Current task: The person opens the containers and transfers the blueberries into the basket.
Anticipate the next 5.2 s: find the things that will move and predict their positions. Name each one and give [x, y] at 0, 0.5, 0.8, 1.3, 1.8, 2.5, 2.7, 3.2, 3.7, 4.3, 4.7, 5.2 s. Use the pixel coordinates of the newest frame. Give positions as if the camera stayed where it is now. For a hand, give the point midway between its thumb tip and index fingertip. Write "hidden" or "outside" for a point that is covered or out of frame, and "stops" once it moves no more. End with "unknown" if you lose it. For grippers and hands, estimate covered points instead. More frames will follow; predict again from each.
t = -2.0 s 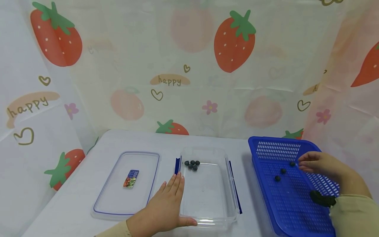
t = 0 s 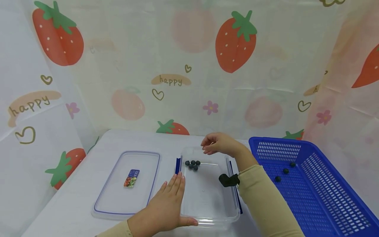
dark blueberry: [195, 168] [195, 168] [195, 168] [195, 168] [194, 171] [196, 162] [197, 159] [198, 151] [211, 143] [242, 138] [270, 141] [289, 154]
right hand: [199, 146] [191, 151] [192, 156] [193, 164] [192, 170] [191, 162] [190, 159] [195, 149] [208, 142] [236, 138] [262, 141] [280, 152]

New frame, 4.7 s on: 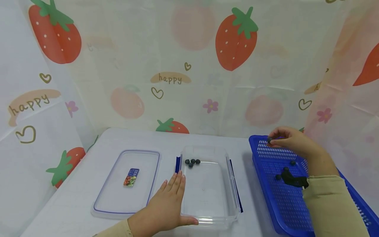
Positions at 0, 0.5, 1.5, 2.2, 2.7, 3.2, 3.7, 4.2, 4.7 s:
dark blueberry: [269, 140] [288, 153] [263, 160] stops
right hand: [261, 140] [279, 151] [279, 154] [278, 150] [273, 144] [260, 136] [242, 132] [222, 133] [207, 136]

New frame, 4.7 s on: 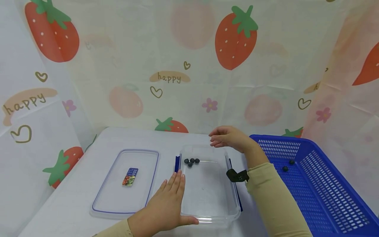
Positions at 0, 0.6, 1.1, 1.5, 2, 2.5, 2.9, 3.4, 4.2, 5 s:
dark blueberry: [189, 164] [189, 164] [189, 164] [189, 164] [189, 164] [189, 164] [183, 167] [184, 167] [200, 144] [261, 139]
right hand: [207, 136] [190, 141] [187, 154] [190, 158] [190, 161] [186, 164] [183, 164] [183, 163] [198, 143] [254, 138]

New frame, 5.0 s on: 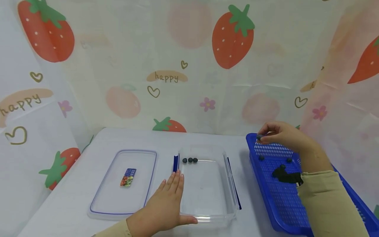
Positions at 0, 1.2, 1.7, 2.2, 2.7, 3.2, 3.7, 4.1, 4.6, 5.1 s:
dark blueberry: [259, 138] [278, 174] [279, 179] [276, 191] stops
right hand: [252, 137] [271, 171] [270, 175] [272, 172] [274, 162] [261, 149] [232, 142] [208, 143] [187, 145] [185, 153]

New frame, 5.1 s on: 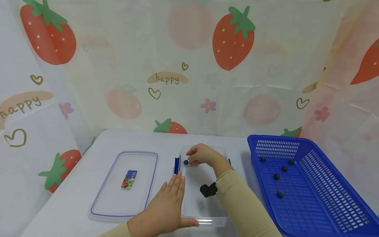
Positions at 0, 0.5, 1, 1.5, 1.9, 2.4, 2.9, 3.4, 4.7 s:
dark blueberry: [186, 162] [186, 162] [186, 162] [184, 162] [184, 162] [195, 148] [213, 140] [241, 136] [307, 173]
right hand: [186, 155] [186, 158] [186, 161] [182, 162] [182, 159] [192, 147] [209, 139] [236, 136] [294, 167]

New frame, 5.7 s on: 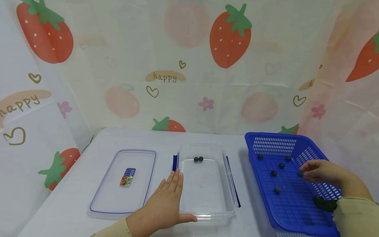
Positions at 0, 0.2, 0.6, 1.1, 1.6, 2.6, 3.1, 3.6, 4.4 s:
right hand: [291, 170] [292, 169] [293, 166] [288, 155] [268, 142] [214, 140] [197, 146] [193, 151] [193, 157]

